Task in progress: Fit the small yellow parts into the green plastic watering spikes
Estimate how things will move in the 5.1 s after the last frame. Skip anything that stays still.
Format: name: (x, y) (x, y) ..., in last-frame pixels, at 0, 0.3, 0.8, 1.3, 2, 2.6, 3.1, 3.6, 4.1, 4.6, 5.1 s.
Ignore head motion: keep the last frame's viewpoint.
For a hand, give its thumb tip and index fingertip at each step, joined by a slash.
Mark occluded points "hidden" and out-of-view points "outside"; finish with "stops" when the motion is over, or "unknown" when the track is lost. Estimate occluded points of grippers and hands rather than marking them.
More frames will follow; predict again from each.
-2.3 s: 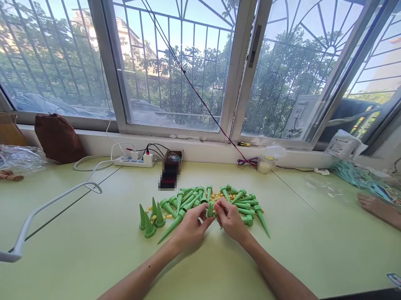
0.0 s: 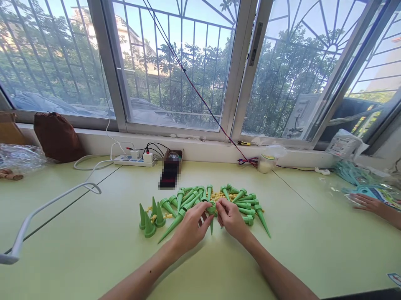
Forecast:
green plastic watering spike: (212, 215) (212, 214) (213, 211) (213, 210) (214, 210) (214, 211) (214, 212) (213, 210) (213, 212) (211, 207) (213, 209)
left hand: (212, 216)/(215, 211) (212, 216)/(215, 212) (211, 216)/(217, 214) (211, 216)/(218, 215) (209, 216)/(216, 219) (206, 217)/(213, 221) (212, 218)/(217, 216) (208, 204)/(206, 215) (214, 208)/(212, 218) (216, 216)/(212, 217) (214, 214)/(217, 206)

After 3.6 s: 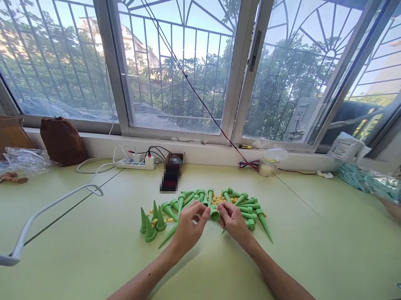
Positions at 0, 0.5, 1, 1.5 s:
left hand: (209, 207)/(207, 219) (215, 212)/(213, 222) (217, 220)/(213, 221) (215, 218)/(218, 210)

